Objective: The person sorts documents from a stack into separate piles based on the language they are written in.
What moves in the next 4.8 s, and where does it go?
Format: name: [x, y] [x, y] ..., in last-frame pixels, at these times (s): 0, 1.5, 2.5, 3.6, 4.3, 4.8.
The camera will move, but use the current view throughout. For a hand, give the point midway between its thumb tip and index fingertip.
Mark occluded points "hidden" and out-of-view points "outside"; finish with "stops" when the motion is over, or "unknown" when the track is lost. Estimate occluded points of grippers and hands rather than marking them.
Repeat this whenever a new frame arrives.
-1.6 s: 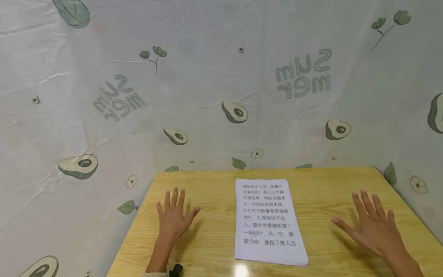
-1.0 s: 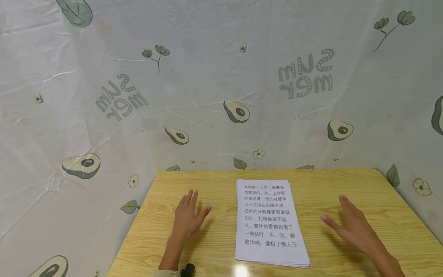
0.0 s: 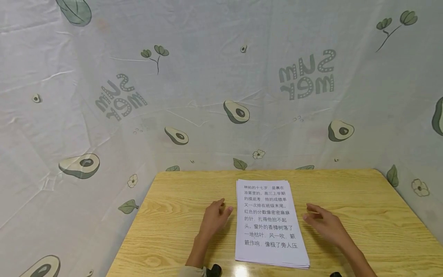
white sheet with Chinese text: [268, 219] [261, 213] [260, 210] [260, 210] [258, 210] [255, 206]
right hand: [309, 209] [291, 208] [289, 208] [287, 207] stops

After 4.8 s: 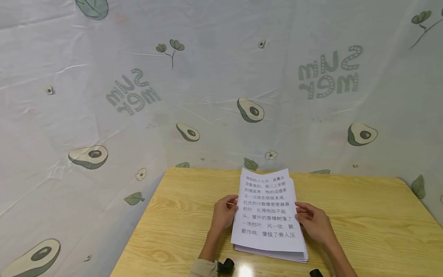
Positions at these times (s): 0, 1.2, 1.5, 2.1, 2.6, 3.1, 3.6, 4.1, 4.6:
white sheet with Chinese text: [267, 209] [239, 207] [230, 206] [220, 206] [214, 206] stops
left hand: [242, 202] [217, 200] [209, 200] [199, 200] [193, 200] [192, 201] [190, 200] [208, 199] [231, 198]
right hand: [300, 209] [271, 206] [261, 206] [248, 207] [242, 207] [240, 208] [242, 209] [263, 207] [291, 208]

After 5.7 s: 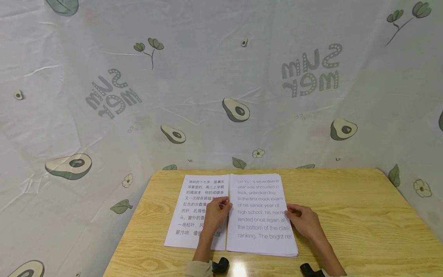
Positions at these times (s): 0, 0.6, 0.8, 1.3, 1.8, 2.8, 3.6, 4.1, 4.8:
white sheet with English text: [259, 212] [259, 212] [260, 212] [260, 212] [260, 212] [259, 212] [260, 212] [262, 208] [282, 208]
left hand: [235, 201] [236, 202] [237, 202] [237, 202] [237, 202] [237, 201] [236, 201] [237, 200] [255, 198]
right hand: [291, 208] [290, 208] [289, 209] [289, 210] [288, 209] [287, 209] [289, 208] [295, 206] [315, 206]

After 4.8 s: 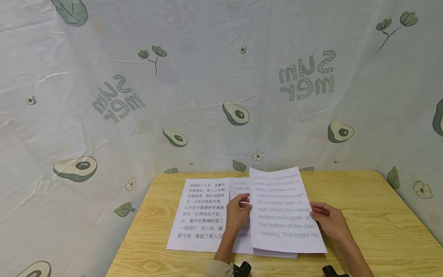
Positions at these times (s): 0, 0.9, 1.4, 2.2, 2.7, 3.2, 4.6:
white sheet with English text: [282, 209] [313, 212] [324, 213] [326, 214] [325, 214] [325, 205] [325, 205]
white sheet with English text: [242, 208] [242, 208] [242, 208] [242, 208] [242, 208] [242, 208] [265, 203]
left hand: [255, 200] [282, 202] [291, 203] [295, 204] [294, 202] [279, 203] [235, 203]
right hand: [314, 208] [346, 208] [357, 210] [360, 212] [361, 211] [337, 209] [291, 209]

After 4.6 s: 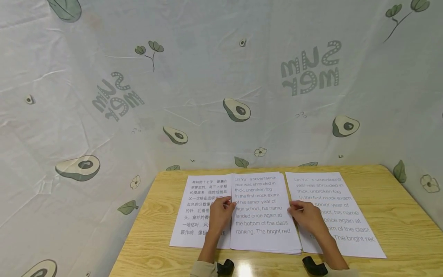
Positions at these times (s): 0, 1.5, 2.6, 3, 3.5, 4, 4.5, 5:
white sheet with English text: [262, 209] [262, 208] [277, 205] [287, 205] [304, 205] [320, 207] [329, 208] [330, 209]
left hand: [238, 200] [240, 201] [251, 198] [261, 198] [275, 197] [289, 199] [299, 199] [301, 199]
right hand: [294, 206] [292, 204] [309, 203] [321, 202] [338, 201] [355, 205] [365, 206] [367, 207]

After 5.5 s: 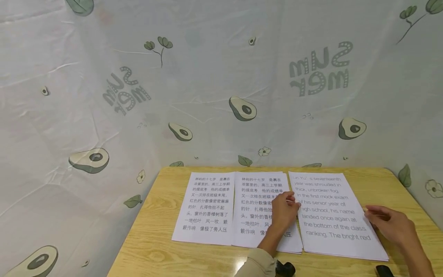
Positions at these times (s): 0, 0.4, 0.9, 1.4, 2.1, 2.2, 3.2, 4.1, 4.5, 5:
left hand: [301, 198] [287, 197] [266, 196] [250, 195] [241, 198] stops
right hand: [370, 209] [352, 207] [324, 205] [306, 205] [298, 206] [298, 207] [294, 207] [294, 208] [294, 207] [295, 204]

